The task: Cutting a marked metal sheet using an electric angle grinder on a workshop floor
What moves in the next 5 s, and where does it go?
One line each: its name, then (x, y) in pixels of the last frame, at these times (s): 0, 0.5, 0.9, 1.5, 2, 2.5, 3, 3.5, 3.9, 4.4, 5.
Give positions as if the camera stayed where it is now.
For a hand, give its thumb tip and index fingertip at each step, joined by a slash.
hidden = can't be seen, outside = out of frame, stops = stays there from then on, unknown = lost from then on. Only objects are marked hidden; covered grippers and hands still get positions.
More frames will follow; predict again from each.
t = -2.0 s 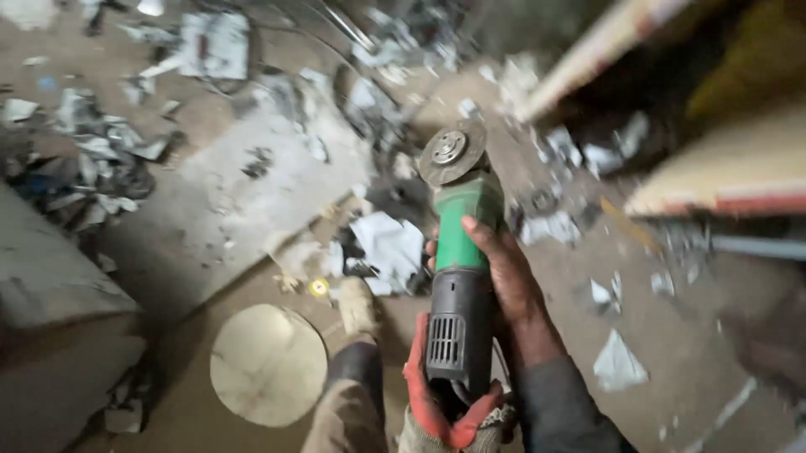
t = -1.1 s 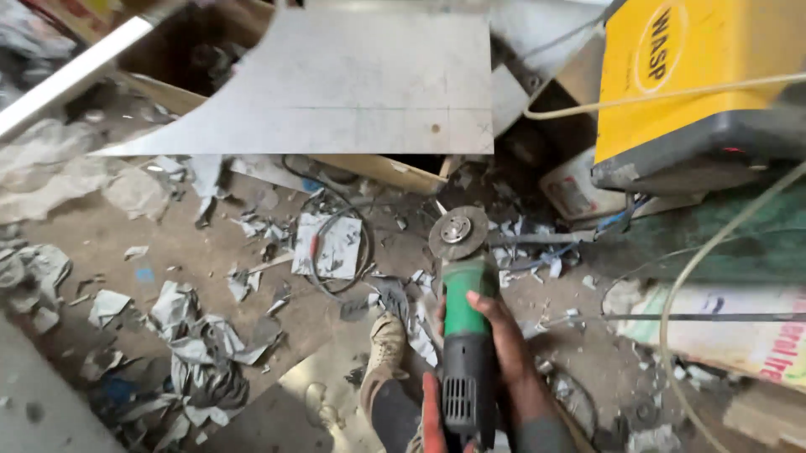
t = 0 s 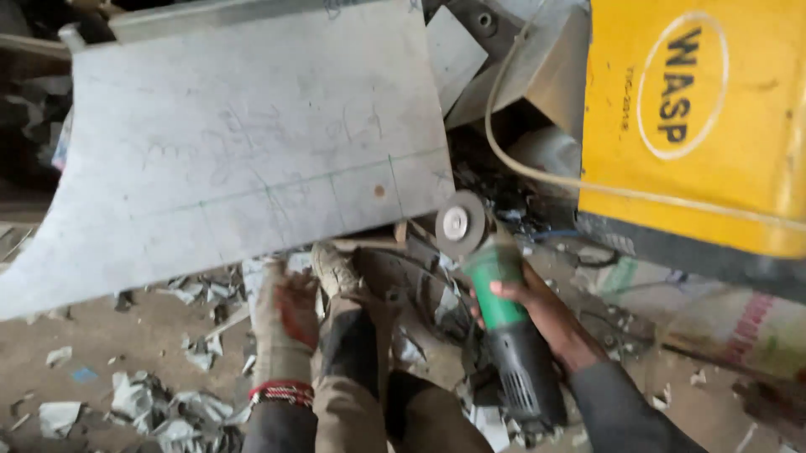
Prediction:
green and black angle grinder: (502, 308) (485, 260) (494, 278) (486, 273) (465, 278) (455, 273) (448, 270) (449, 266) (448, 275) (446, 272) (445, 258)
marked metal sheet: (239, 145) (208, 118) (225, 94) (264, 114) (274, 123) (279, 140) (272, 143) (270, 144) (264, 140) stops
left hand: (283, 266)/(278, 265) (253, 230)/(228, 240) (243, 212)/(240, 218) (300, 236)/(299, 234) (303, 202)/(292, 220) (302, 209)/(282, 222) (300, 206)/(270, 221) (295, 212)/(277, 222) (295, 205)/(277, 219) (298, 211)/(277, 221) (296, 217)/(280, 222)
right hand: (481, 285)/(486, 258) (480, 240)/(482, 211) (488, 255)/(497, 227) (460, 243)/(498, 218) (435, 257)/(482, 229) (421, 256)/(470, 228) (408, 257)/(460, 225) (413, 249)/(462, 224) (410, 258)/(465, 231) (413, 259)/(461, 230) (409, 243)/(455, 218)

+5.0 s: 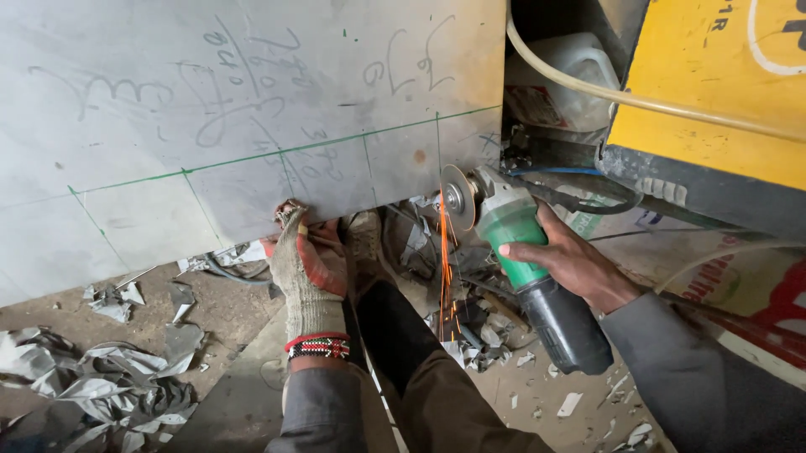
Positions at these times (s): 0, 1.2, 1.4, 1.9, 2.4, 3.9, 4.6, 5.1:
green and black angle grinder: (520, 255) (520, 254) (522, 267) (520, 255) (520, 233) (516, 196) (520, 266) (519, 242)
left hand: (301, 212)/(279, 219) (335, 218)/(298, 196) (326, 210)/(286, 198) (302, 197)/(285, 208) (303, 205)/(286, 214) (331, 209)/(296, 215) (314, 209)/(291, 219) (306, 203)/(294, 213)
right hand: (484, 248)/(514, 195) (498, 248)/(513, 204) (500, 259)/(537, 216) (501, 244)/(530, 205) (505, 222)/(507, 176) (475, 195)/(522, 149) (490, 264)/(528, 211) (501, 232)/(511, 188)

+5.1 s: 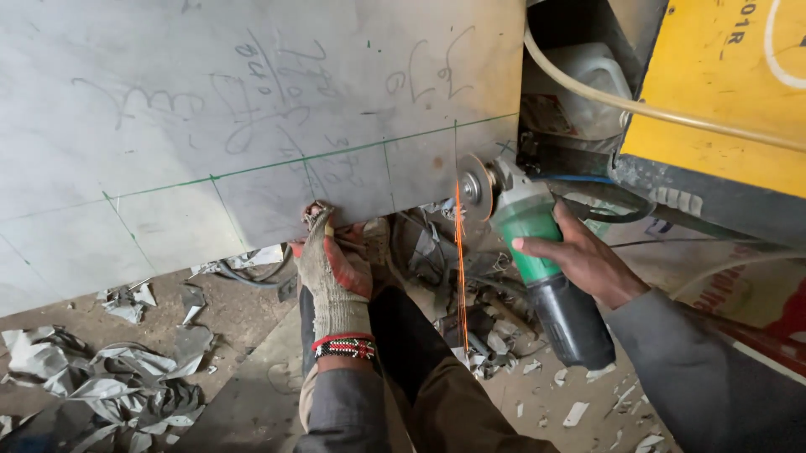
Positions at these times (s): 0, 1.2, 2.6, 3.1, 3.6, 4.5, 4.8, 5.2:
green and black angle grinder: (535, 250) (532, 247) (523, 278) (519, 289) (517, 285) (623, 383) (625, 384) (595, 365)
marked metal sheet: (252, 126) (249, 119) (257, 132) (254, 138) (249, 133) (526, 156) (334, 142) (261, 106)
left hand: (325, 209)/(312, 218) (365, 225)/(353, 200) (359, 203)/(348, 210) (355, 206)/(348, 214) (349, 213)/(344, 221) (515, 259)/(471, 254) (335, 267)/(335, 277) (350, 231)/(332, 233)
right hand: (519, 241)/(527, 198) (509, 238)/(516, 207) (489, 280)/(525, 217) (486, 277)/(526, 219) (487, 278)/(526, 223) (620, 394)/(620, 331) (622, 394)/(622, 327) (592, 354)/(594, 291)

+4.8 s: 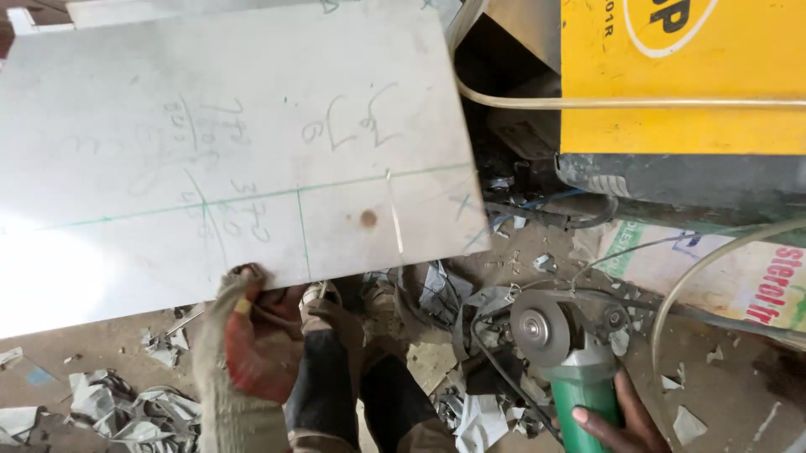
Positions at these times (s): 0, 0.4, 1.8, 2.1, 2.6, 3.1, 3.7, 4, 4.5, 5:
green and black angle grinder: (581, 384) (538, 360) (449, 285) (460, 290) (433, 272) (431, 252) (436, 331) (418, 361) (379, 360) (386, 350)
marked metal sheet: (239, 157) (228, 153) (241, 183) (238, 184) (231, 183) (224, 182) (244, 187) (242, 183) (226, 193) (227, 205)
left hand: (255, 264)/(248, 268) (314, 253)/(300, 256) (291, 248)/(282, 260) (289, 248)/(283, 260) (285, 247)/(281, 258) (282, 241)/(276, 256) (264, 252)/(260, 262) (260, 258)/(259, 262) (227, 269)/(235, 264) (248, 273)/(242, 270)
right hand: (569, 390)/(580, 324) (522, 344)/(540, 286) (414, 284)/(464, 231) (437, 286)/(482, 238) (393, 263)/(445, 220) (385, 252)/(456, 208) (407, 327)/(456, 283) (395, 354)/(447, 316) (336, 345)/(416, 312) (349, 345)/(424, 307)

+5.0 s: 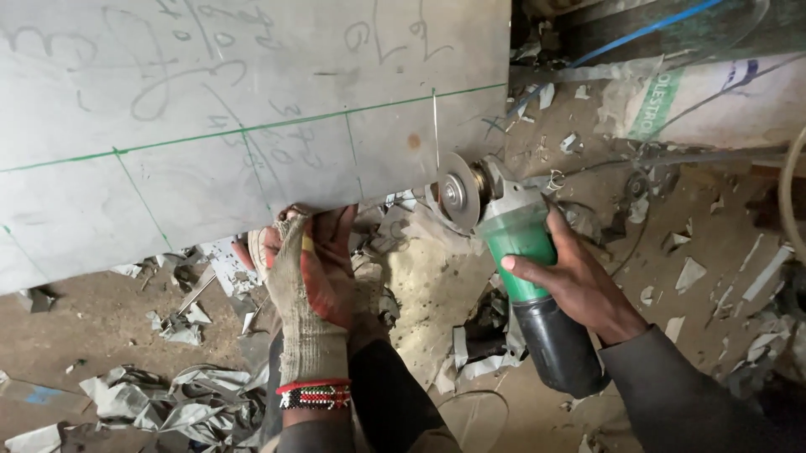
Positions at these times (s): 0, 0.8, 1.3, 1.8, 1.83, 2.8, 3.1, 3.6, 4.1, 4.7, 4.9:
green and black angle grinder: (521, 264) (510, 298) (504, 316) (508, 292) (506, 288) (505, 268) (503, 279) (497, 310) (498, 321) (493, 324) (496, 316)
marked metal sheet: (239, 116) (227, 141) (211, 141) (215, 126) (212, 127) (192, 125) stops
left hand: (299, 210)/(286, 209) (323, 262)/(297, 238) (283, 239)/(288, 262) (290, 249)/(282, 258) (291, 250)/(282, 260) (277, 249)/(285, 255) (285, 247)/(275, 253) (282, 248)/(270, 253) (287, 242)/(287, 247) (298, 253)/(294, 278) (292, 250)/(288, 275)
right hand: (486, 268)/(542, 203) (473, 297)/(516, 229) (490, 311)/(523, 254) (479, 285)/(539, 239) (477, 281)/(538, 235) (475, 269)/(532, 208) (474, 281)/(531, 224) (474, 314)/(520, 253) (469, 319)/(500, 260) (479, 317)/(526, 267) (483, 308)/(506, 261)

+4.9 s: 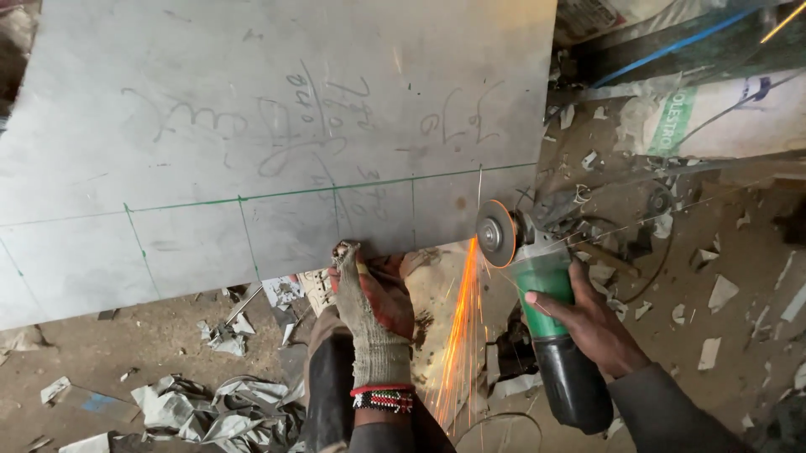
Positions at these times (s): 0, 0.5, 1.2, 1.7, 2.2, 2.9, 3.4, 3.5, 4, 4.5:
green and black angle grinder: (545, 305) (546, 311) (550, 276) (552, 259) (552, 271) (545, 293) (548, 290) (549, 283) (542, 290) (544, 283)
left hand: (357, 247)/(354, 269) (357, 248)/(346, 265) (347, 250)/(346, 242) (348, 251)/(344, 242) (349, 263)/(342, 239) (360, 253)/(349, 244) (350, 244)/(356, 244) (350, 249)/(352, 241) (364, 250)/(342, 253) (361, 270)/(349, 248)
right hand: (535, 294)/(550, 256) (533, 297)/(567, 255) (532, 269)/(583, 231) (529, 253)/(583, 212) (529, 262)/(581, 225) (526, 293)/(559, 248) (526, 284)/(575, 245) (526, 282)/(574, 240) (519, 281)/(570, 249) (518, 275)/(573, 242)

